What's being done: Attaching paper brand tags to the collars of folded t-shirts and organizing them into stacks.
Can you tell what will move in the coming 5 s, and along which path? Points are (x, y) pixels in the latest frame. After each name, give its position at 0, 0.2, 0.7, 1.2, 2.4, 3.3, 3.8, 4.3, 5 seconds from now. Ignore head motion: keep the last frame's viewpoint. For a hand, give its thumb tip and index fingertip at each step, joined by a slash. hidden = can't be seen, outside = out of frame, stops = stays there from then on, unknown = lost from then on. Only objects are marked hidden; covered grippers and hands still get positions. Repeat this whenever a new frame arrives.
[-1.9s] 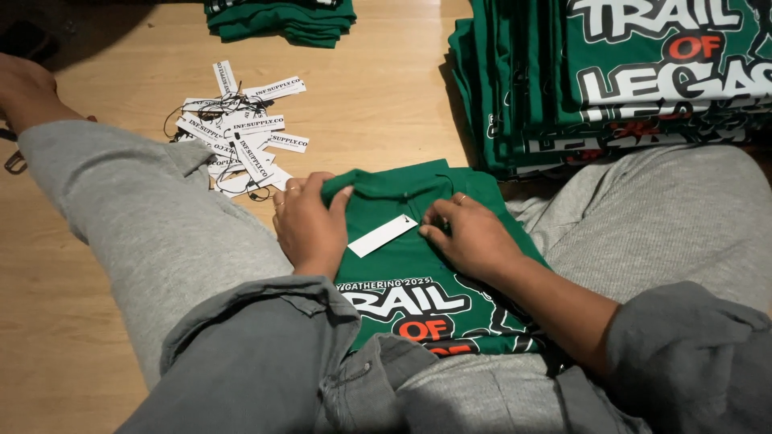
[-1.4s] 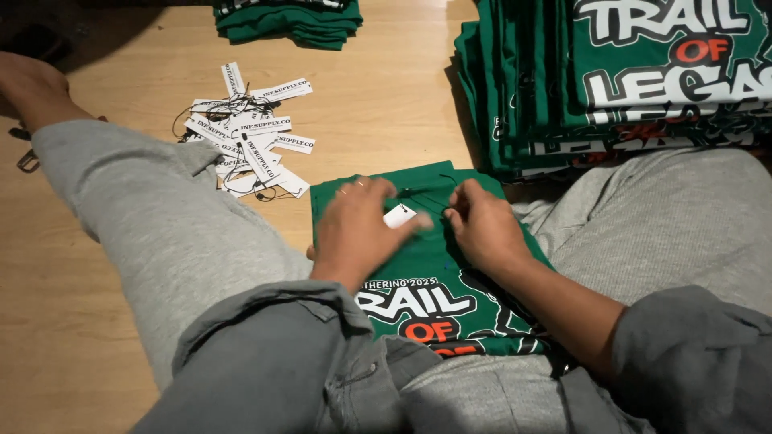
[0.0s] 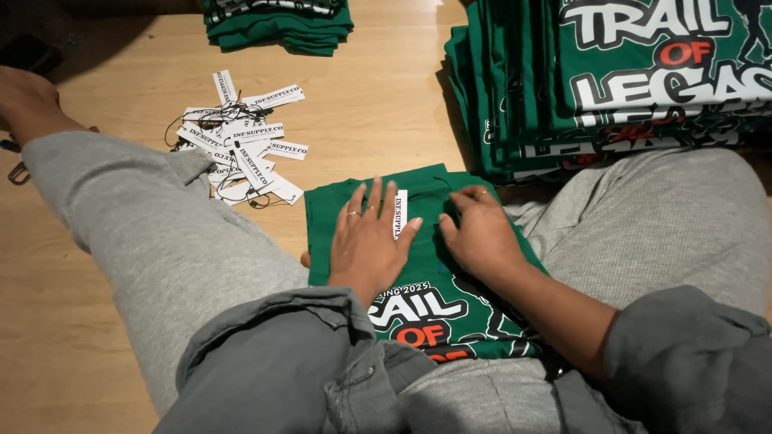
left hand: (419, 219)/(391, 187) (429, 230)/(406, 206) (422, 239)/(404, 201) (408, 242)/(401, 205) (402, 240)/(397, 202) (397, 229)/(393, 200) stops
right hand: (444, 217)/(452, 198) (448, 214)/(464, 183) (437, 184)/(459, 156) (447, 183)/(446, 184) (433, 233)/(435, 235) (418, 234)/(427, 222) (422, 230)/(425, 223) (409, 250)/(430, 236) (412, 244)/(427, 231)

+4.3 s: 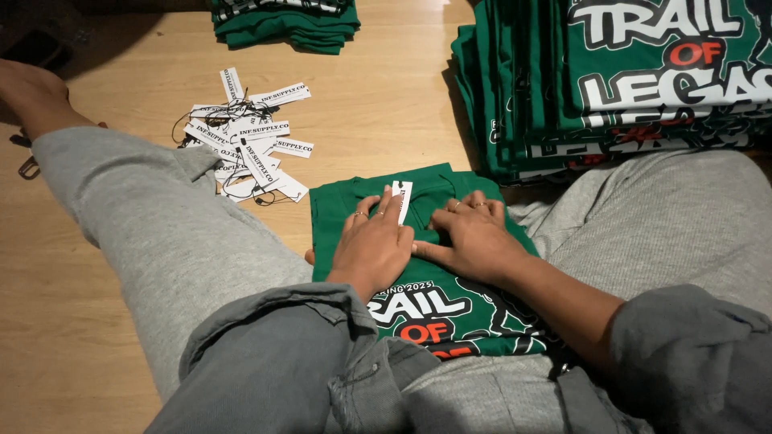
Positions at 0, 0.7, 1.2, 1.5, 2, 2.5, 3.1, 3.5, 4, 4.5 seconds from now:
left hand: (402, 229)/(397, 199) (402, 228)/(398, 199) (401, 227)/(397, 198) (401, 227)/(398, 198) (401, 226)/(398, 198) (421, 216)/(414, 204) stops
right hand: (414, 249)/(436, 235) (417, 243)/(432, 230) (420, 237)/(431, 227) (420, 245)/(418, 215) (417, 243)/(413, 227) (426, 249)/(425, 245) (424, 238)/(430, 229) (418, 245)/(427, 237) (418, 242)/(428, 244) (418, 240)/(425, 223)

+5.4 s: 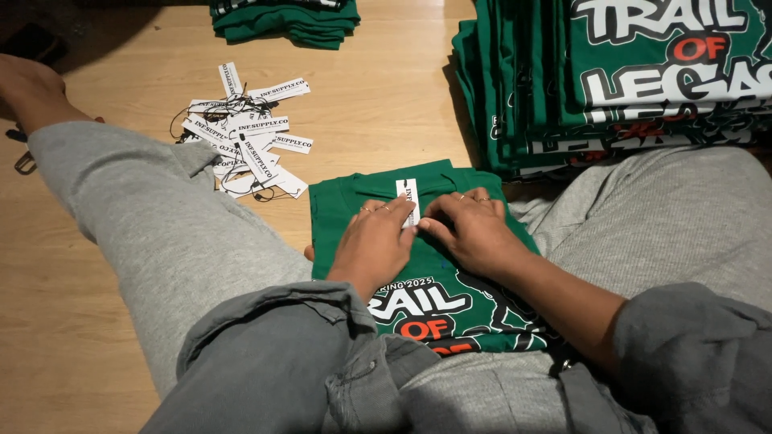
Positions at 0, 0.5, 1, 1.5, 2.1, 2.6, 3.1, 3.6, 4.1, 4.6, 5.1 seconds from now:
left hand: (411, 231)/(413, 207) (410, 215)/(415, 201) (411, 213)/(414, 198) (410, 213)/(413, 199) (423, 214)/(414, 204) (410, 218)/(412, 209) (418, 231)/(409, 191) (370, 214)/(345, 182) (324, 215)/(310, 205) (325, 212)/(311, 213) (332, 202)/(318, 202)
right hand: (424, 224)/(428, 217) (413, 234)/(411, 211) (411, 238)/(405, 219) (412, 238)/(404, 224) (416, 244)/(418, 233) (424, 237)/(426, 221) (456, 211)/(463, 191) (458, 228)/(466, 193) (485, 223)/(490, 196) (490, 221)/(497, 171) (485, 222)/(485, 170)

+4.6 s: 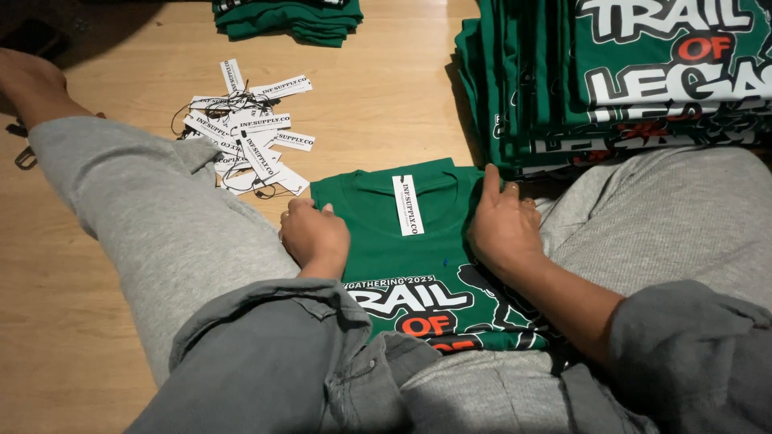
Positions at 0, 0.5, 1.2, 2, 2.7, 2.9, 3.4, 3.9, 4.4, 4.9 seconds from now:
green printed t-shirt: (417, 265) (418, 265) (419, 263) (417, 262) (420, 260) (419, 261) (417, 247) stops
white paper brand tag: (408, 205) (407, 205) (408, 203) (407, 202) (405, 202) (403, 202) (404, 173) (403, 189) stops
left hand: (324, 210)/(310, 210) (331, 200)/(317, 200) (334, 185)/(312, 164) (327, 197)/(309, 186) (333, 196)/(307, 186) (331, 194)/(322, 189) (302, 179)/(292, 166) (347, 183)/(304, 152) (349, 225)/(309, 207) (335, 221)/(315, 233)
right hand: (489, 220)/(496, 170) (485, 221)/(485, 169) (470, 193)/(497, 174) (473, 199)/(506, 196) (459, 197)/(479, 166) (465, 187)/(472, 162) (511, 169)/(507, 126) (475, 186)/(486, 146) (483, 213)/(506, 203) (505, 208)/(512, 208)

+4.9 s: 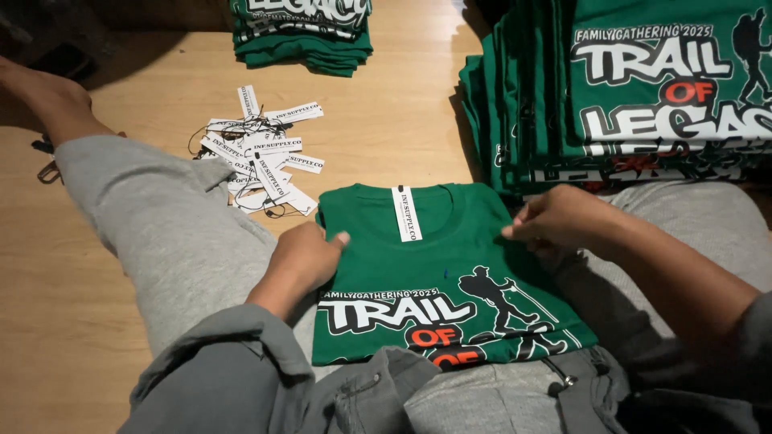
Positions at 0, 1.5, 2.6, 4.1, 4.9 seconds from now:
green printed t-shirt: (425, 268) (421, 239) (426, 265) (558, 75) (613, 39)
white paper brand tag: (407, 213) (408, 212) (406, 210) outside outside
left hand: (345, 242)/(324, 252) (426, 267)/(429, 267) (356, 230)/(322, 247) outside outside
right hand: (508, 234)/(514, 234) (552, 188)/(519, 233) (505, 221)/(492, 223) outside outside

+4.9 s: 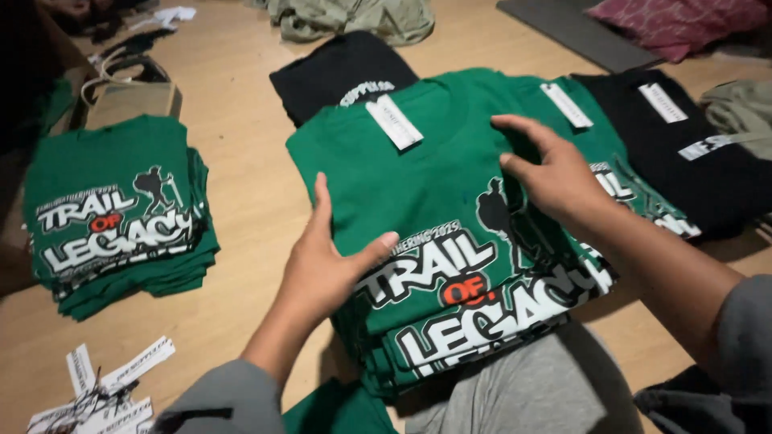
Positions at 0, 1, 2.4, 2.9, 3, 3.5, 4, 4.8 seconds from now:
green printed t-shirt: (425, 199) (467, 210) stops
white paper brand tag: (393, 122) (414, 172) hidden hidden hidden hidden hidden hidden
left hand: (392, 236)/(315, 174) outside outside outside outside outside outside outside
right hand: (501, 160)/(493, 121) outside outside outside outside outside outside outside

